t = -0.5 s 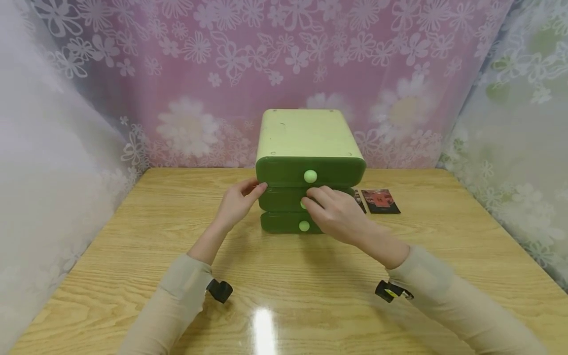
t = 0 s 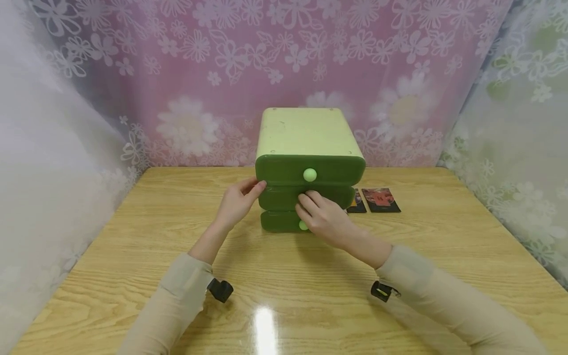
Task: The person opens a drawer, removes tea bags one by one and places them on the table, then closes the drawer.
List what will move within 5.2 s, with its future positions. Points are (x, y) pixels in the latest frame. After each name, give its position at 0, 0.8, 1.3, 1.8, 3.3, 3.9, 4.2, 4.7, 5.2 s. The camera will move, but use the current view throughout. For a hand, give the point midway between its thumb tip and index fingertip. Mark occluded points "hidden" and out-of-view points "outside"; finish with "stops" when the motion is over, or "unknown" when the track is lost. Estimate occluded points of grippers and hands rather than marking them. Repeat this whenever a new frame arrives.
green plastic drawer with round knob: (306, 198) (306, 199) (307, 202) (307, 206) (309, 212) (309, 215) (309, 218) (311, 220) (311, 222)
right hand: (306, 205) (305, 207) (306, 209) (306, 214) (309, 224) (309, 228) (309, 232) (310, 237) (311, 242)

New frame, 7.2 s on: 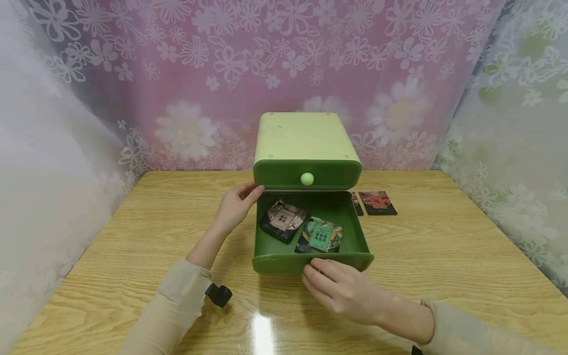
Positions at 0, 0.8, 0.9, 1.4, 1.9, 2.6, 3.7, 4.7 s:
right hand: (312, 280) (310, 291) (310, 291) (314, 288) (338, 230) (328, 222) (329, 232) (339, 229)

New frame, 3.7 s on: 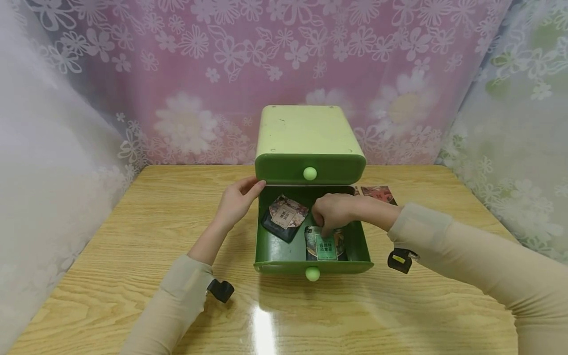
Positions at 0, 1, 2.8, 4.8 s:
green and black tea bag: (326, 246) (334, 240) (424, 181) hidden
right hand: (332, 229) (342, 225) (444, 175) unknown

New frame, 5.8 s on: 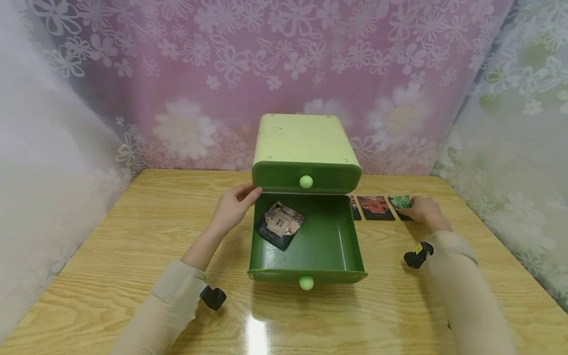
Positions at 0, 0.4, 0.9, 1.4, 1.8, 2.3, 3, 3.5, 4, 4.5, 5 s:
beige and black tea bag: (280, 225) (280, 225) (280, 225) (280, 225) (280, 225) (279, 227) (282, 233) (286, 236) (288, 241) (295, 231) (307, 222)
right hand: (410, 204) (409, 193) (384, 201) (335, 217) (306, 221) (292, 222) (288, 223) (293, 228) (299, 228) (311, 223) (322, 212)

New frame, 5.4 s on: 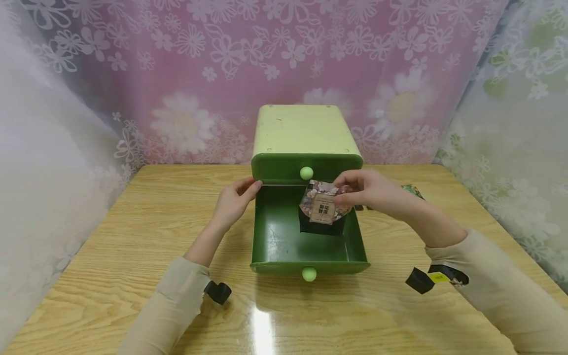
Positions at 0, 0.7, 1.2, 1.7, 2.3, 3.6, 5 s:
beige and black tea bag: (324, 208) (377, 202) (384, 215) (369, 224) (365, 229) (367, 230) hidden
right hand: (338, 198) (394, 192) (397, 204) (379, 213) (368, 219) (369, 222) (346, 234)

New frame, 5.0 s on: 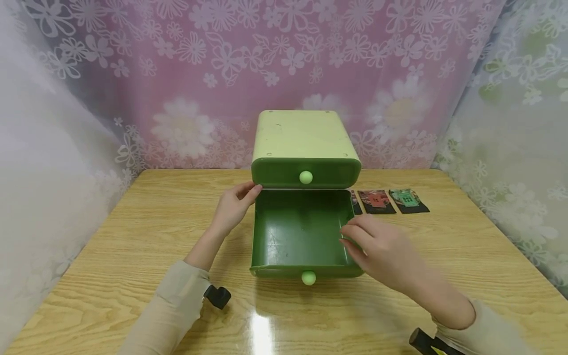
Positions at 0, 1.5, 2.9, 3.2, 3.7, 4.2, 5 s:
green plastic drawer with round knob: (307, 240) (308, 239) (309, 233) (310, 230) (308, 226) (307, 220) (307, 216)
right hand: (345, 237) (306, 284) (312, 265) (312, 259) (312, 246) (309, 234) (310, 228)

